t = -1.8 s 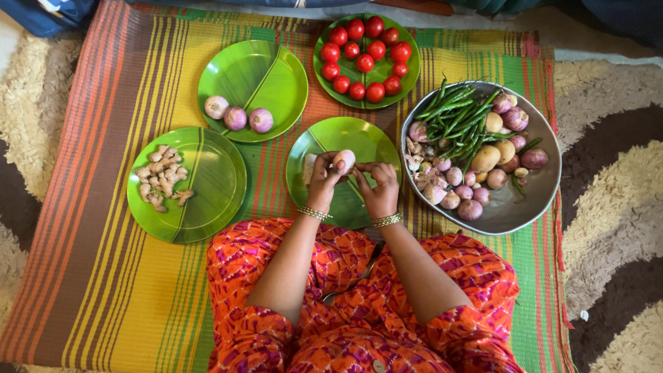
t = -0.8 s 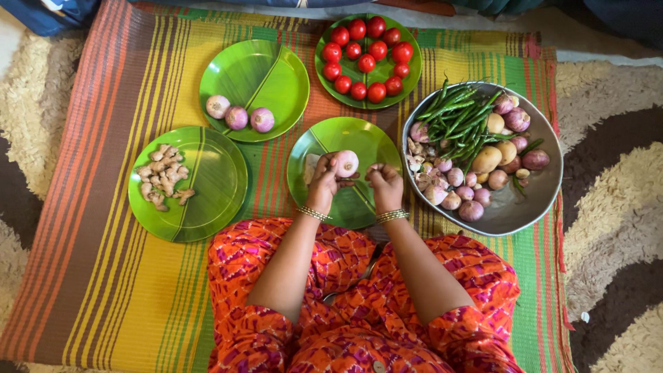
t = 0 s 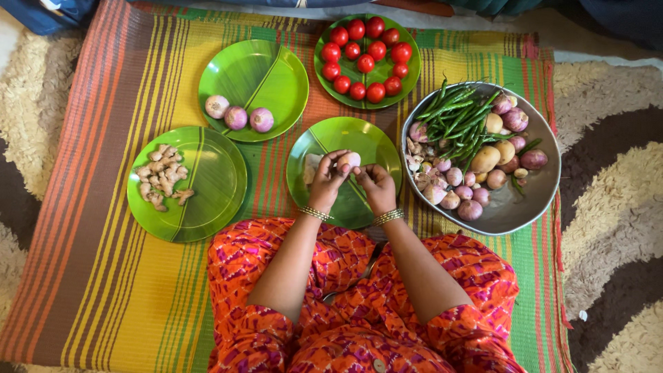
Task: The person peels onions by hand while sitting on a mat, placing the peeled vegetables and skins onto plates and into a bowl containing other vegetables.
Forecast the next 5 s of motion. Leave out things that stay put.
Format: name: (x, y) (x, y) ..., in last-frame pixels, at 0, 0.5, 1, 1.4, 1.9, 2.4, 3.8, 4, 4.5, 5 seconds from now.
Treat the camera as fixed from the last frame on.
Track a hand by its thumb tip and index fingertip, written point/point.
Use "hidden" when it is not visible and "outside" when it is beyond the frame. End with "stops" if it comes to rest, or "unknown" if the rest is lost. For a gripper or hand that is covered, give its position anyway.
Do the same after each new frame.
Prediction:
left hand: (346, 165)/(344, 151) (347, 167)/(342, 151) (354, 176)/(348, 160) (352, 174)/(345, 158) (352, 174)/(345, 158) (350, 169)/(346, 157) (345, 165)/(338, 157) (344, 165)/(338, 157) (347, 167)/(342, 162) (334, 159)/(337, 161)

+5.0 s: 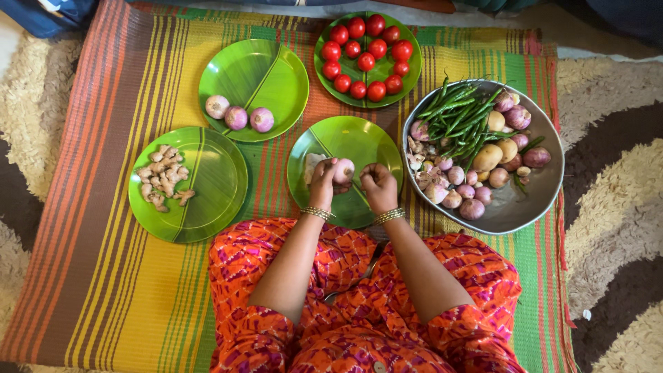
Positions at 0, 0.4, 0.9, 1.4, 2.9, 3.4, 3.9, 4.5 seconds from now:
pale pink onion: (343, 171) (342, 168) (346, 170) (347, 171) (355, 179) (362, 172) (335, 184) (345, 191)
small crumpled white cloth: (311, 166) (311, 166) (311, 166) (311, 166) (311, 166) (323, 169) (329, 194) (331, 194)
left hand: (334, 159)/(338, 160) (338, 162)/(336, 161) (344, 166)/(339, 164) (344, 165)/(341, 164) (335, 163)/(337, 156) (322, 175)/(312, 167) (325, 158)/(330, 161) (325, 159)/(331, 173)
right hand: (363, 173)/(362, 171) (355, 174)/(359, 170) (355, 181)/(361, 175) (361, 176)/(362, 174) (364, 164)/(350, 178) (374, 167)/(366, 166) (333, 198)/(341, 171) (352, 187)/(340, 183)

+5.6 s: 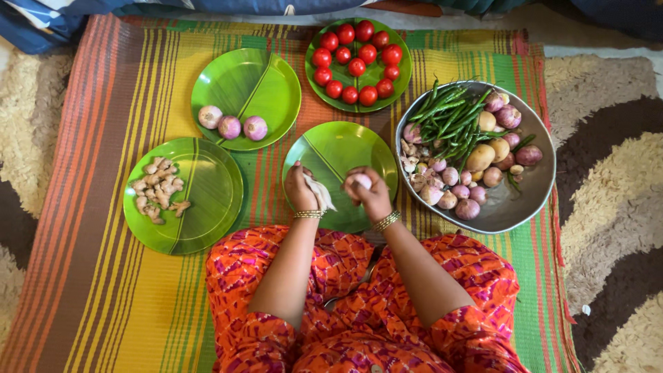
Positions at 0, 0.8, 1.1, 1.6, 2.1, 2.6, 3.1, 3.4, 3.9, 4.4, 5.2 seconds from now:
pale pink onion: (358, 183) (350, 209) (365, 186) (352, 162) (345, 169) (348, 169) stops
small crumpled white cloth: (319, 193) (329, 199) (320, 191) (304, 178) stops
left hand: (296, 165)/(304, 175) (316, 165)/(319, 178) (315, 159)/(312, 170) (363, 180)/(344, 150) (334, 163)/(337, 171) (337, 166)/(337, 168) (340, 166)/(333, 176) (346, 169)/(340, 171) (344, 168)/(342, 170) (350, 172)/(343, 165) (349, 176)/(343, 158)
right hand: (348, 186)/(345, 179) (351, 196)/(341, 197) (375, 174)/(358, 173) (394, 163)/(364, 150) (357, 176)/(353, 165) (361, 175)/(355, 166) (359, 177)/(359, 163) (352, 181)/(360, 163) (353, 179)/(364, 155) (352, 179)/(368, 156) (358, 174)/(365, 159)

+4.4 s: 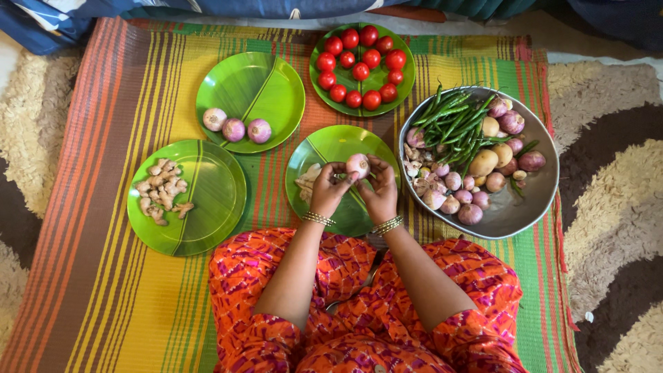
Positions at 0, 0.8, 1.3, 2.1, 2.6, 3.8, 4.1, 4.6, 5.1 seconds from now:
left hand: (354, 175)/(347, 168) (352, 178)/(347, 161) (346, 180)/(343, 163) (341, 174)/(341, 168) (350, 171)/(342, 167) (343, 169)/(342, 164) (364, 184)/(353, 160) (356, 179)/(355, 165) (353, 175)/(350, 171)
right hand: (356, 181)/(371, 159) (361, 177)/(368, 162) (351, 185)/(358, 165) (366, 173)/(360, 167) (359, 177)/(361, 165) (367, 173)/(368, 167) (374, 169)/(370, 168) (374, 171)/(375, 170) (370, 172)/(374, 163)

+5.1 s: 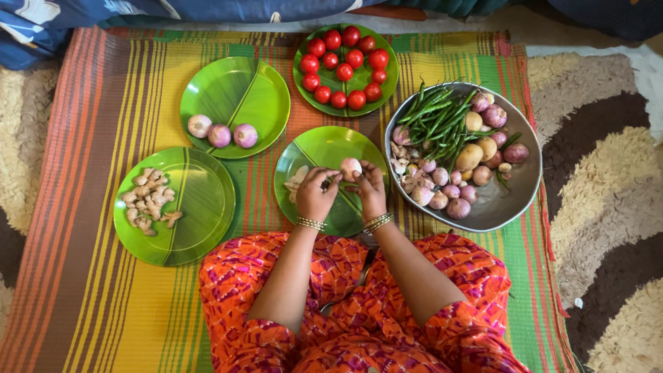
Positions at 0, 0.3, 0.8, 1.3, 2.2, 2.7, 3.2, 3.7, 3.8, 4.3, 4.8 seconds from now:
right hand: (357, 173)/(361, 163) (354, 176)/(361, 160) (345, 182)/(356, 161) (350, 182)/(352, 164) (358, 172)/(357, 165) (358, 173)/(357, 165) (355, 174)/(355, 166) (354, 174)/(355, 166) (355, 174)/(355, 166) (354, 174)/(354, 165) (359, 170)/(355, 160)

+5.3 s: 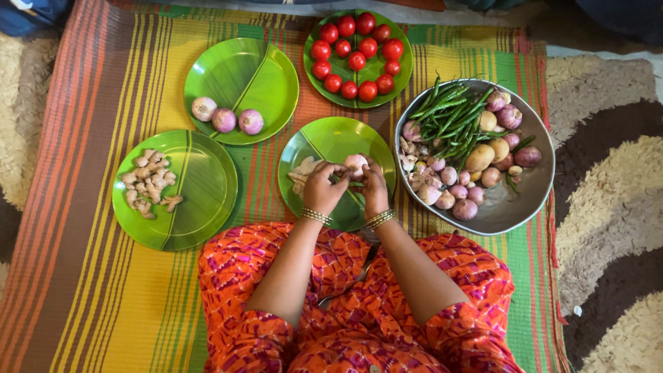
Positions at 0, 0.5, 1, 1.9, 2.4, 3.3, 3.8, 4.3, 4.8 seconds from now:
right hand: (365, 167)/(361, 156) (367, 165)/(361, 153) (368, 165)/(362, 155) (367, 164)/(362, 151) (369, 162)/(361, 151) (368, 161)/(361, 150) (367, 162)/(359, 150) (361, 168)/(363, 150) (348, 172)/(360, 155)

